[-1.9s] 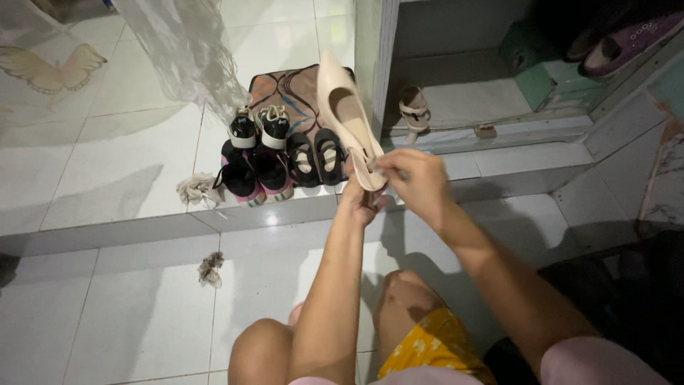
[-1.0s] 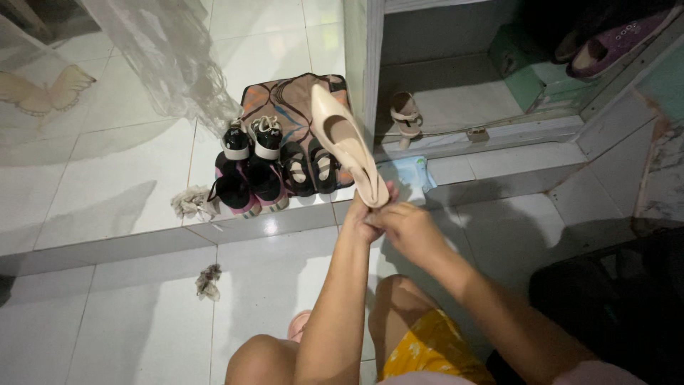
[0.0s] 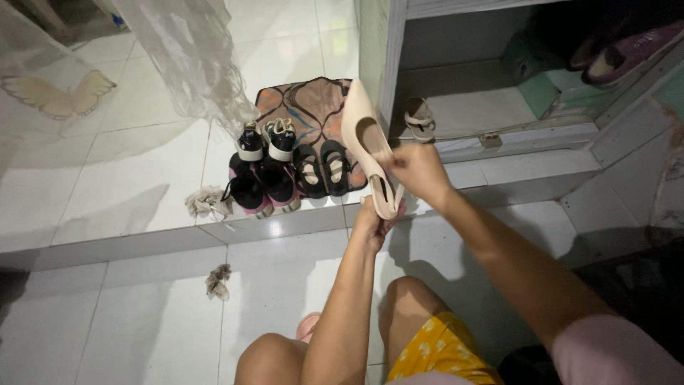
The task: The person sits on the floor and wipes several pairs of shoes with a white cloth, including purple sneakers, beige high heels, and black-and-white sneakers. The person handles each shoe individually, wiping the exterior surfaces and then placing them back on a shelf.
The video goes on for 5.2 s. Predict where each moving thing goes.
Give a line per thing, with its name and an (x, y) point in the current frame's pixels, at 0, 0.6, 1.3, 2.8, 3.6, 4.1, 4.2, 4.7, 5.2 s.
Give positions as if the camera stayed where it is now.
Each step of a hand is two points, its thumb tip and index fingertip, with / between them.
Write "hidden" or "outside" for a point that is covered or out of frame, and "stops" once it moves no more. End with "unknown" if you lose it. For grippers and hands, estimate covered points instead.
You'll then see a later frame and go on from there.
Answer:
beige slingback high heel (first): (371, 148) (390, 153) (396, 148) (482, 101) (554, 59) (533, 49) (530, 51) (533, 50) (544, 51)
beige slingback high heel (second): (418, 120) (418, 120) (418, 120) (439, 115) (534, 47) (514, 42) (518, 42) (522, 41) (515, 60)
dirty crumpled wipe: (386, 159) (401, 164) hidden (480, 146) (528, 114) (509, 97) (508, 97) hidden hidden
left hand: (379, 189)/(393, 194) (385, 196)/(401, 202) (399, 183)/(412, 195) (420, 140)/(426, 140) (497, 101)/(489, 87) (486, 82)/(478, 84) (488, 77)/(480, 77) (501, 68)/(489, 64) (498, 79)/(488, 79)
right hand: (388, 169)/(382, 163) (398, 174)/(396, 170) (406, 180)/(402, 176) (479, 136)/(478, 135) (538, 101)/(551, 88) (525, 83)/(541, 70) (524, 87)/(535, 75) (522, 87)/(525, 84) (537, 83)/(549, 71)

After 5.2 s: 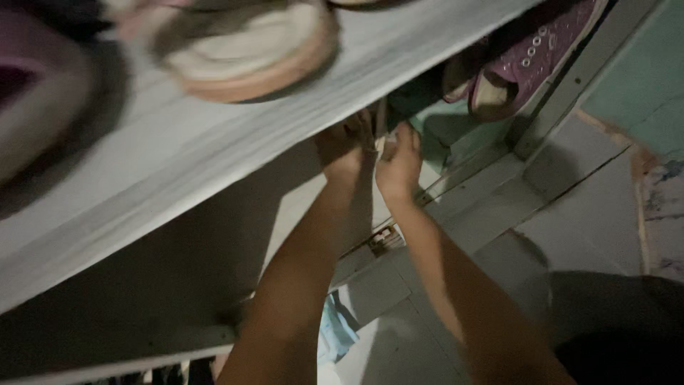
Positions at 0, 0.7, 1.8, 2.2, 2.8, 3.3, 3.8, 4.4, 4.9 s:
beige slingback high heel (first): (374, 123) (319, 178) stops
beige slingback high heel (second): (348, 127) (284, 199) stops
dirty crumpled wipe: hidden (243, 311) outside outside stops
clean white wet wipe: hidden hidden hidden hidden (285, 375) outside outside outside outside
left hand: (349, 131)/(340, 131) (225, 330)/(232, 324) outside outside outside/(271, 377) outside outside outside outside
right hand: (392, 142)/(400, 123) (224, 349)/(226, 321) outside outside (305, 370)/(296, 353) outside outside outside outside

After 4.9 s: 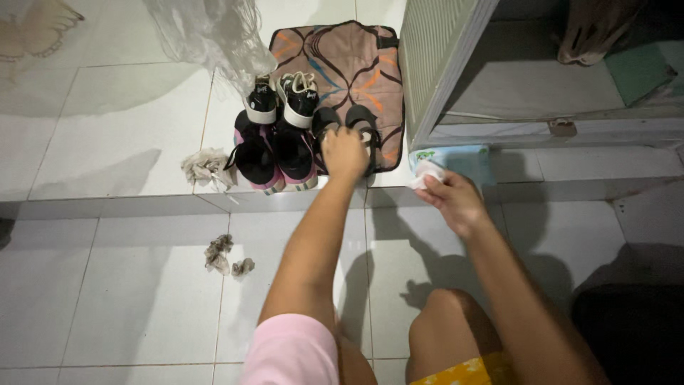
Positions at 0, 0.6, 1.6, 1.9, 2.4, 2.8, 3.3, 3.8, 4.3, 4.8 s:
clean white wet wipe: (426, 174) (419, 184) hidden hidden (438, 172) (435, 175) (463, 162) (420, 154) (429, 156) (438, 157)
black-and-white star sneaker: (299, 99) (305, 85) (419, 144) (404, 145) (401, 140) (399, 140) (397, 140) (400, 129) (404, 120) (401, 125)
left hand: (361, 143)/(355, 138) (315, 103)/(314, 96) (413, 208)/(418, 201) (391, 203)/(400, 191) (393, 197)/(399, 188) (394, 195)/(399, 186) (390, 195)/(399, 184) stops
right hand: (429, 177)/(422, 174) (420, 175)/(411, 181) (442, 172)/(417, 145) (450, 173)/(445, 165) (427, 186)/(432, 151) (420, 177)/(420, 176) (451, 173)/(447, 174) (401, 153)/(402, 147) (404, 169)/(400, 160) (411, 164)/(410, 146)

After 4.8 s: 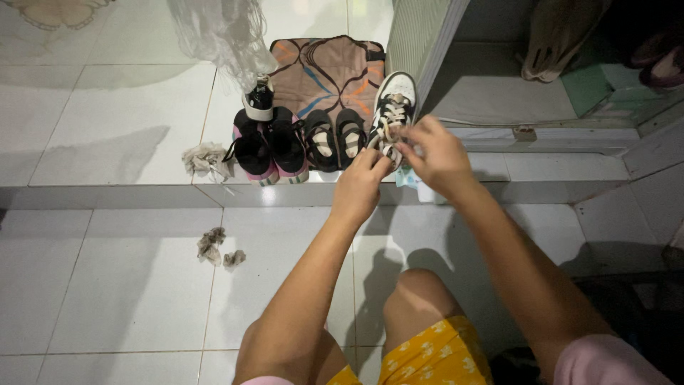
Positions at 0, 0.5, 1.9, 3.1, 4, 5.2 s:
clean white wet wipe: (423, 148) (431, 150) hidden hidden hidden (410, 172)
black-and-white star sneaker: (392, 115) (391, 115) (392, 106) (398, 117) (396, 112) (386, 129)
left hand: (379, 175)/(389, 166) (376, 177)/(387, 168) (380, 171)/(387, 162) (392, 158)/(385, 154) (387, 153)/(382, 143) (383, 147)/(381, 158)
right hand: (399, 151)/(399, 136) (409, 143)/(420, 136) (396, 184)/(399, 161) (402, 178)/(404, 141) (398, 141)/(415, 108) (389, 171)/(396, 164)

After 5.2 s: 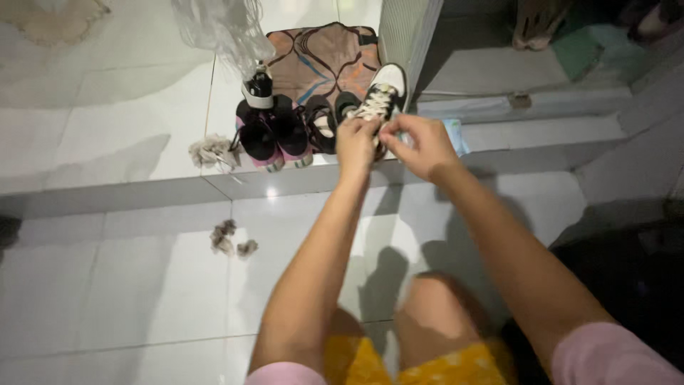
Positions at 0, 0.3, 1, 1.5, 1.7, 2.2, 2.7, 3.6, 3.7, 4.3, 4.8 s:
clean white wet wipe: (404, 139) (440, 137) (507, 135) (466, 114) (453, 121) (396, 128) (416, 104) (372, 132) (354, 152) (386, 107) (415, 88)
black-and-white star sneaker: (379, 103) (402, 122) (453, 142) (417, 125) (403, 129) (384, 135) (380, 144) (358, 146) (358, 142) (368, 135) (383, 125)
left hand: (378, 121)/(376, 133) (398, 138)/(395, 145) (417, 155)/(412, 151) (376, 137)/(392, 134) (379, 157)/(388, 141) (415, 191)/(400, 151) (412, 202)/(394, 176) (398, 196)/(377, 161) (395, 192)/(377, 159) (376, 179)/(367, 168) (364, 162)/(367, 163)
right hand: (385, 140)/(391, 133) (400, 170)/(405, 164) (475, 127)/(504, 113) (442, 103)/(456, 89) (433, 114)/(450, 95) (408, 135)/(402, 123) (421, 113)/(420, 105) (390, 143)/(375, 134) (387, 154)/(367, 147) (411, 113)/(398, 103) (425, 106)/(413, 85)

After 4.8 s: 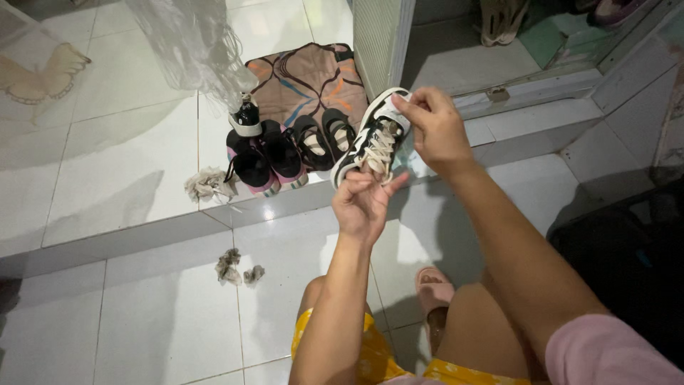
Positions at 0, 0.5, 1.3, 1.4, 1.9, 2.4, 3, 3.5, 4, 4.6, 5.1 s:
clean white wet wipe: (400, 101) (371, 143) (373, 129) (386, 116) (400, 118) (387, 142) (389, 142) (415, 78) (392, 168) (401, 128) (418, 128)
black-and-white star sneaker: (374, 141) (366, 132) (353, 145) (353, 148) (380, 147) (376, 130) (375, 127) (396, 135) (364, 120) (385, 112) (391, 136)
left hand: (360, 181)/(363, 181) (314, 161)/(370, 137) (324, 170)/(368, 148) (332, 170)/(370, 145) (306, 170)/(364, 148) (315, 178)/(355, 148) (305, 177)/(357, 144) (308, 178)/(375, 148) (302, 180)/(349, 140) (309, 159)/(375, 130) (423, 161)/(408, 168)
right hand: (412, 117)/(397, 98) (392, 151)/(375, 142) (390, 137)/(375, 129) (400, 131)/(383, 120) (409, 133)/(399, 124) (400, 146)/(397, 139) (402, 148)/(402, 142) (429, 79)/(424, 72) (398, 169)/(397, 163) (411, 133)/(408, 126) (425, 124)/(423, 116)

